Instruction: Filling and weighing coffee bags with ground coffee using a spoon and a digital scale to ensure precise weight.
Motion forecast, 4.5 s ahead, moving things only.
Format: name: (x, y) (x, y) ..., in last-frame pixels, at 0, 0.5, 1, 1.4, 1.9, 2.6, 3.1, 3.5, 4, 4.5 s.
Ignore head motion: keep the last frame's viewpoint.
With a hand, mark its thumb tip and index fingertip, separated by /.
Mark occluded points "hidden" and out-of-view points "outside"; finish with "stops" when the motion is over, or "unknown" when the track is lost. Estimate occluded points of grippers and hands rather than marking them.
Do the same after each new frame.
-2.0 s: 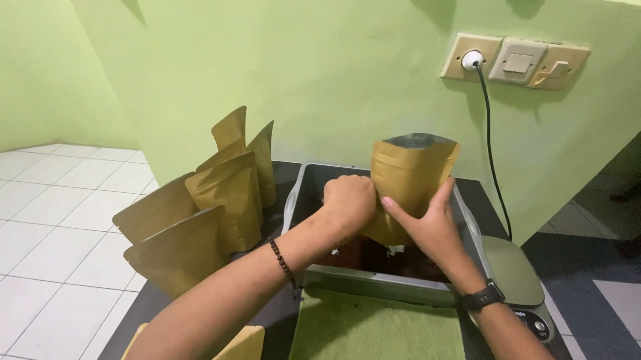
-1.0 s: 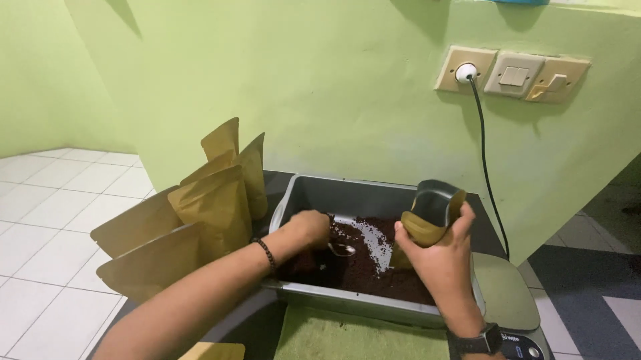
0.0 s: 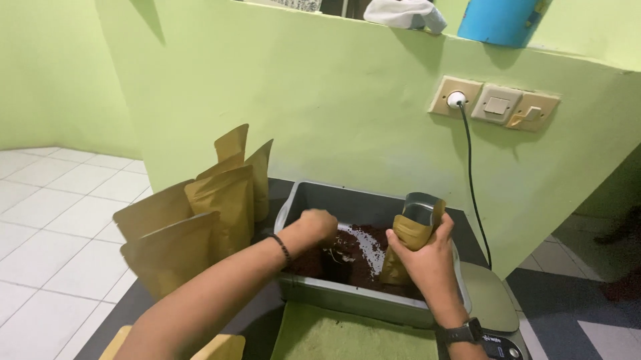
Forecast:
brown foil-lined coffee pouch: (412, 235) (409, 237) (410, 238) (410, 237) (404, 239) (392, 233) (385, 221) (383, 219) stops
metal spoon: (338, 254) (350, 261) (343, 256) (338, 257) (362, 184) (345, 177) (304, 235) (312, 232) (324, 262) (311, 190)
left hand: (328, 237)/(320, 239) (349, 254)/(345, 259) (332, 249)/(329, 254) (332, 247)/(331, 256) (346, 164)/(338, 182) (314, 185)/(316, 178) (291, 234)/(294, 225) (304, 223)/(307, 216) (314, 260)/(310, 267) (299, 179)/(291, 186)
right hand: (388, 235)/(439, 213) (385, 239)/(437, 216) (386, 238)/(439, 216) (383, 241)/(434, 212) (379, 243)/(433, 209) (369, 249)/(408, 208) (368, 243)/(378, 193) (387, 231)/(379, 191) (379, 234)/(381, 191) (348, 240)/(386, 190)

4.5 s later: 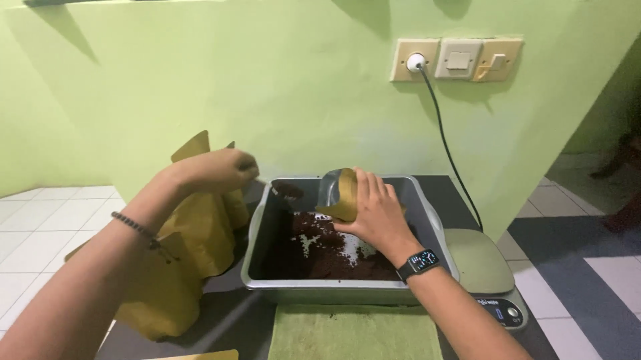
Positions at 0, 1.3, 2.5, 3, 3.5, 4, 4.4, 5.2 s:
brown foil-lined coffee pouch: (353, 200) (353, 198) (349, 200) (355, 195) (380, 180) (377, 182) (366, 191) (362, 198)
metal spoon: (274, 186) (315, 216) (314, 180) (306, 159) (342, 213) (357, 257) (294, 221) (335, 159)
left hand: (258, 177)/(254, 185) (300, 227)/(299, 228) (298, 173)/(293, 178) (274, 171)/(279, 165) (324, 222)/(326, 221) (353, 248)/(349, 254) (283, 204)/(283, 208) (302, 160)/(313, 155)
right hand: (326, 229)/(355, 171) (326, 223)/(364, 164) (329, 223)/(360, 165) (330, 218)/(370, 157) (352, 188)/(410, 149) (351, 192)/(405, 150) (342, 201)/(390, 153) (330, 204)/(379, 158)

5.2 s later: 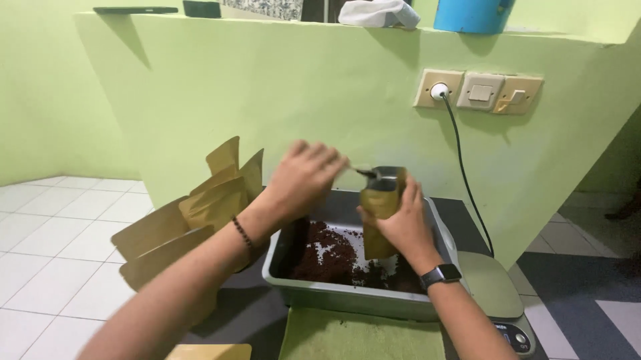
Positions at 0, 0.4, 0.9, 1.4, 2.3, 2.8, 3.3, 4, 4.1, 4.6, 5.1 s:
brown foil-lined coffee pouch: (382, 211) (488, 164) (511, 241) (510, 244) (510, 244) (510, 244) (510, 244) (514, 246) (514, 246) (523, 246) (567, 244)
metal spoon: (363, 172) (309, 230) (308, 240) (307, 241) stops
left hand: (331, 170)/(342, 166) (295, 237)/(291, 231) (291, 237)/(293, 232) (290, 239)/(289, 232) (288, 238)/(283, 241) (283, 244)/(279, 245) (293, 242)/(290, 241) stops
right hand: (352, 213)/(402, 175) (455, 147)/(548, 126) (487, 225)/(562, 220) (558, 257)/(585, 257) (623, 291)/(599, 294) (605, 285)/(577, 294) (476, 269)/(564, 253) (463, 272)/(552, 262) (464, 271)/(554, 261) (467, 269)/(548, 265) (501, 263)/(567, 264)

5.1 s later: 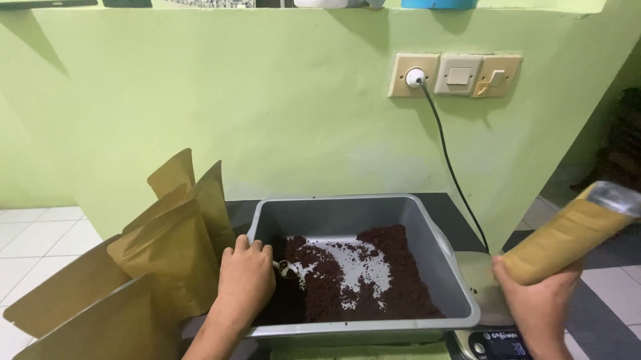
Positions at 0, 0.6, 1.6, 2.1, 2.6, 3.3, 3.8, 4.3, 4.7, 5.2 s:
brown foil-lined coffee pouch: (566, 233) (424, 209) (414, 196) (413, 203) (409, 204) (412, 203) (416, 202) (407, 206) (392, 214) (379, 221)
metal spoon: (281, 267) (290, 257) (345, 268) (322, 271) (334, 248) (314, 252) (316, 239) (340, 297) (297, 223) (355, 186)
left hand: (262, 265)/(263, 265) (273, 261)/(276, 247) (312, 271)/(318, 276) (303, 273)/(299, 279) (312, 249)/(310, 255) (297, 256)/(299, 259) (302, 245)/(302, 239) (339, 289)/(340, 293) (277, 206)/(282, 211) (337, 177)/(340, 176)
right hand: (498, 261)/(568, 255) (385, 262)/(444, 204) (379, 249)/(442, 195) (380, 255)/(441, 204) (378, 258)/(437, 205) (379, 259)/(440, 206) (378, 253)/(441, 209) (381, 262)/(436, 209) (381, 269)/(422, 212) (372, 287)/(410, 222)

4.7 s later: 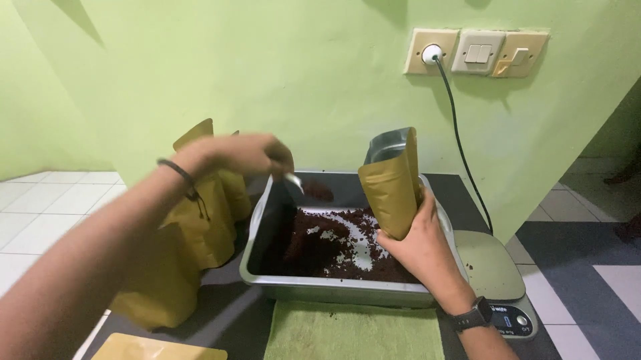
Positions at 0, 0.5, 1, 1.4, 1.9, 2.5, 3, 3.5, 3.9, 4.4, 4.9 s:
brown foil-lined coffee pouch: (392, 184) (381, 190) (403, 179) (404, 182) (392, 187) (386, 187) (406, 179) (400, 183) (389, 188) (386, 189) (415, 175)
metal spoon: (302, 186) (358, 156) (305, 199) (308, 261) (315, 194) (384, 144) (320, 212) (335, 257) (309, 165) (376, 149) (323, 207)
left hand: (285, 169)/(290, 176) (341, 146)/(344, 146) (288, 210)/(287, 210) (295, 253)/(309, 261) (296, 184)/(305, 183) (350, 145)/(367, 147) (301, 223)/(305, 219) (316, 244)/(324, 248) (290, 153)/(292, 160) (350, 142)/(367, 144) (311, 222)/(311, 216)
right hand: (376, 233)/(421, 184) (368, 248)/(409, 193) (380, 231)/(431, 189) (382, 230)/(433, 189) (375, 238)/(420, 187) (375, 239)/(415, 189) (384, 231)/(434, 189) (383, 234)/(432, 189) (381, 241)/(419, 190) (377, 243)/(417, 192) (386, 224)/(443, 187)

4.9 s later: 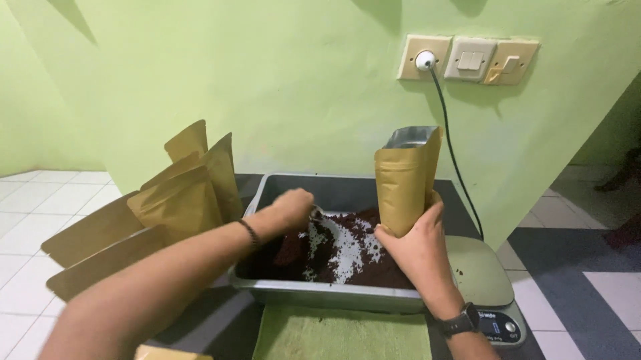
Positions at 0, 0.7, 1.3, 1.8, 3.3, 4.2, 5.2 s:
brown foil-lined coffee pouch: (406, 181) (395, 187) (372, 199) (391, 183) (494, 232) (494, 232) (451, 172)
metal spoon: (314, 212) (328, 240) (340, 148) (293, 166) (295, 278) (284, 289) (384, 236)
left hand: (302, 227)/(302, 221) (314, 227)/(321, 232) (312, 136)/(326, 139) (271, 169)/(273, 171) (274, 268)/(281, 273) (263, 280)/(270, 280) (370, 233)/(369, 238)
right hand: (376, 229)/(432, 193) (376, 237)/(425, 195) (366, 252)/(400, 198) (370, 234)/(419, 190) (600, 276)/(594, 264) (513, 255)/(547, 237) (395, 205)/(460, 182)

